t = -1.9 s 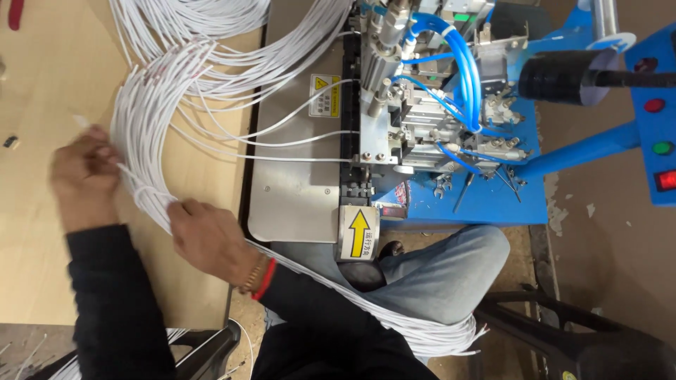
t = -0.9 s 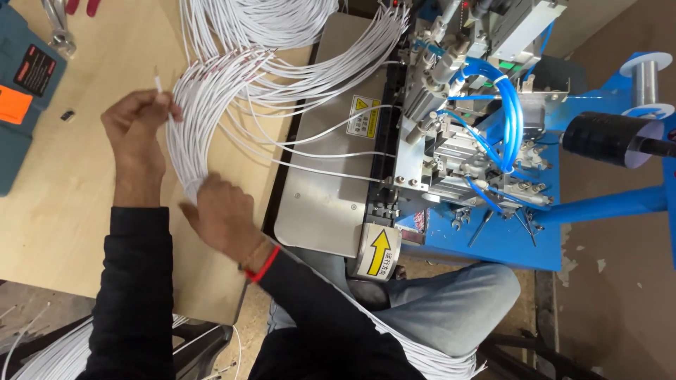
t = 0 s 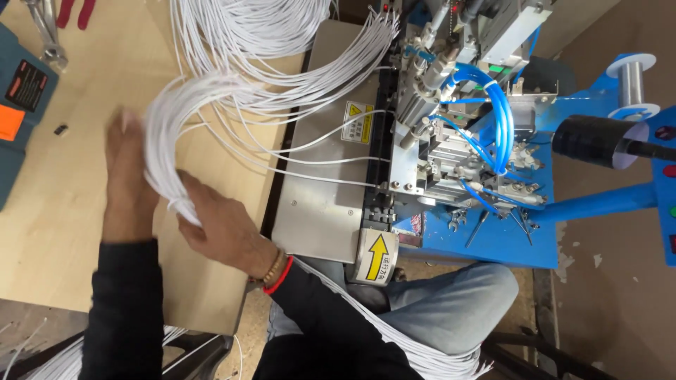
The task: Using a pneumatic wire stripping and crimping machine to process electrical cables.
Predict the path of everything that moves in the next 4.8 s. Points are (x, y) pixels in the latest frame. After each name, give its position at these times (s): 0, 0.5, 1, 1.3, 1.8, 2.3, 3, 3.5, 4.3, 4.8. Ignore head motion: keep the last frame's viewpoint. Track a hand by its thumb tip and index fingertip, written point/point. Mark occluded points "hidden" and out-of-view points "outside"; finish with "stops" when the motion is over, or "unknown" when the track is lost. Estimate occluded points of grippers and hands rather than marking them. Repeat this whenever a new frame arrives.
tied bundle of white cables: (186, 209) (176, 237) (184, 213) (174, 209) (201, 178) (184, 172) (199, 183) (212, 183) stops
single white cable: hidden hidden hidden hidden hidden hidden (235, 190) (279, 169) (318, 157) (312, 161)
left hand: (129, 119)/(148, 106) (112, 153)/(113, 113) (55, 48)/(49, 24) (125, 16)/outside (170, 35)/(141, 12) (240, 228)/(232, 223) (258, 254)/(270, 234) (325, 233)/(334, 219) (382, 226)/(394, 214) (377, 225)/(387, 212)
right hand: (181, 218)/(180, 166) (193, 281)/(191, 243) (348, 376)/(337, 355) (329, 340)/(317, 318) (270, 287)/(267, 242) (273, 272)/(262, 268) (279, 269)/(279, 279) (354, 244)/(355, 230) (400, 228)/(412, 220) (394, 229)/(411, 220)

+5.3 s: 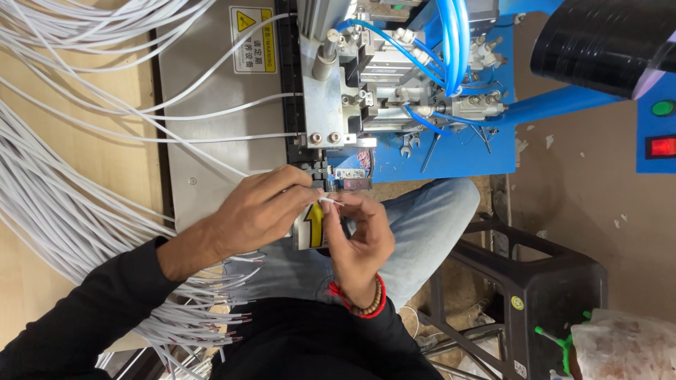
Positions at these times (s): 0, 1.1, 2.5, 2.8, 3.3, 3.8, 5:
single white cable: (190, 146) (181, 138) (186, 131) (184, 123) (182, 121) (177, 118) (176, 128)
left hand: (311, 207)/(317, 192) (293, 187)/(315, 173) (297, 185)/(310, 171) (298, 183)/(309, 171) (296, 182)/(308, 169) (296, 185)/(307, 171) (293, 189)/(304, 172)
right hand: (329, 207)/(343, 193) (339, 170)/(337, 166) (338, 168)/(335, 172) (338, 170)/(335, 174) (335, 177)/(333, 176) (335, 175)/(332, 170) (336, 169)/(332, 166)

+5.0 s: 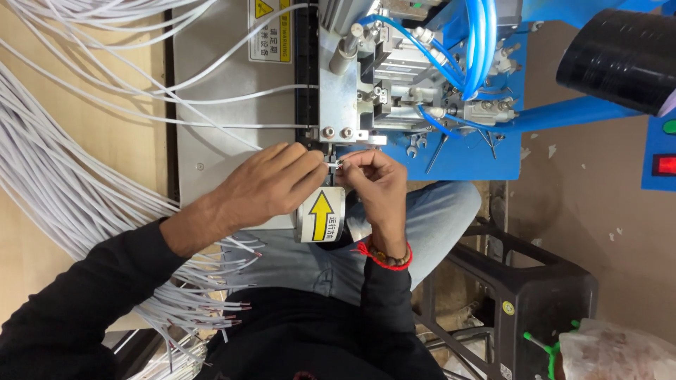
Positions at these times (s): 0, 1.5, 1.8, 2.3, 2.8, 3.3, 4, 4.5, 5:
single white cable: (195, 110) (204, 136) stops
single white cable: hidden (201, 123) (206, 131) (211, 131) (205, 139) (205, 143) (205, 122) (200, 85) (198, 107)
left hand: (306, 179)/(319, 163) (322, 192)/(326, 177) (329, 197)/(328, 184) (325, 200)/(337, 182) (324, 202)/(334, 186) (317, 201)/(331, 190) (316, 207)/(329, 199) (300, 173)/(321, 161) (304, 177)/(315, 161)
right hand: (348, 163)/(344, 159) (331, 211)/(331, 206) (342, 202)/(351, 186) (349, 203)/(375, 191) (344, 202)/(356, 190) (343, 203)/(355, 188) (348, 219)/(343, 211) (345, 164)/(345, 162) (350, 156)/(347, 160)

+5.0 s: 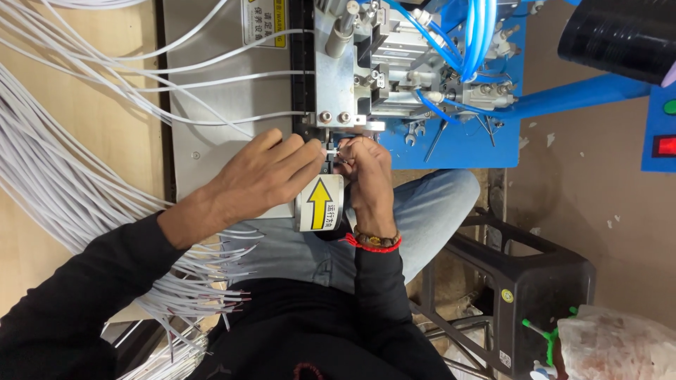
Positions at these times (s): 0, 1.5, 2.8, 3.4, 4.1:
single white cable: (195, 99) (195, 117) (185, 128) (193, 134) (193, 134)
single white cable: hidden hidden hidden (191, 152) (191, 185)
left hand: (303, 168)/(314, 152) (301, 173)/(318, 151) (279, 125)/(288, 114) (307, 160)/(311, 142) (321, 186)/(324, 177)
right hand: (348, 148)/(346, 153) (348, 149)/(340, 149) (233, 235)/(225, 218) (316, 202)/(321, 186) (343, 195)/(370, 180)

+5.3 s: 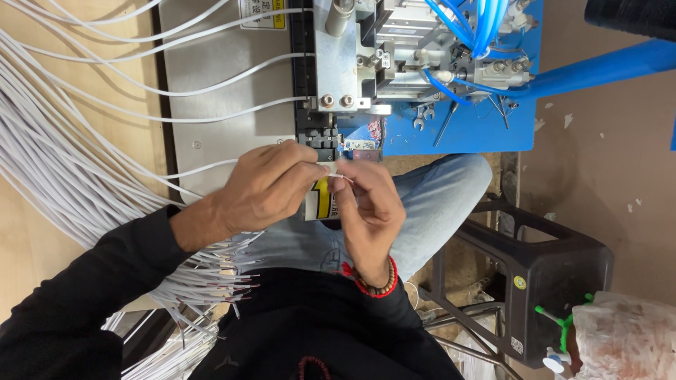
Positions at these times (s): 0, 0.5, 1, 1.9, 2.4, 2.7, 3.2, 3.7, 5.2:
single white cable: (182, 175) (182, 176) (178, 165) (178, 158) (177, 158) (175, 165) (168, 173) (150, 165) (173, 157)
left hand: (318, 176)/(322, 170) (317, 173)/(319, 168) (311, 165)/(325, 149) (308, 157)/(318, 140) (308, 157)/(317, 139) (303, 160)/(320, 137) (298, 145)/(300, 128) (272, 97)/(270, 84) (308, 176)/(309, 161)
right hand: (339, 183)/(348, 160) (348, 187)/(356, 164) (355, 149)/(352, 144) (353, 133)/(350, 140) (349, 137)/(346, 133) (346, 135)/(343, 131) (358, 145)/(361, 142) (253, 208)/(252, 187) (316, 187)/(319, 179)

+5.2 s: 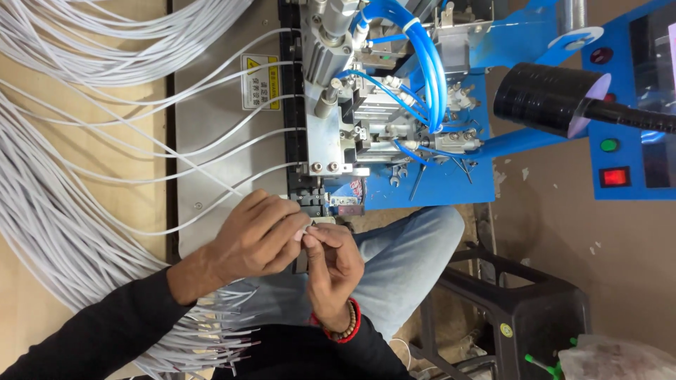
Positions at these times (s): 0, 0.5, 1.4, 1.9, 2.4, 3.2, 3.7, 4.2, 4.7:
left hand: (300, 230)/(301, 217) (302, 233)/(301, 219) (296, 229)/(300, 219) (303, 223)/(304, 207) (302, 218)/(309, 204) (297, 224)/(308, 214) (297, 226)/(308, 216) (295, 225)/(304, 216) (298, 216)/(304, 214)
right hand: (308, 239)/(310, 232) (317, 239)/(317, 232) (314, 236)/(321, 224) (323, 226)/(344, 218) (326, 221)/(346, 215) (323, 230)/(338, 221) (323, 230)/(339, 211) (322, 230)/(334, 215) (334, 230)/(333, 215)

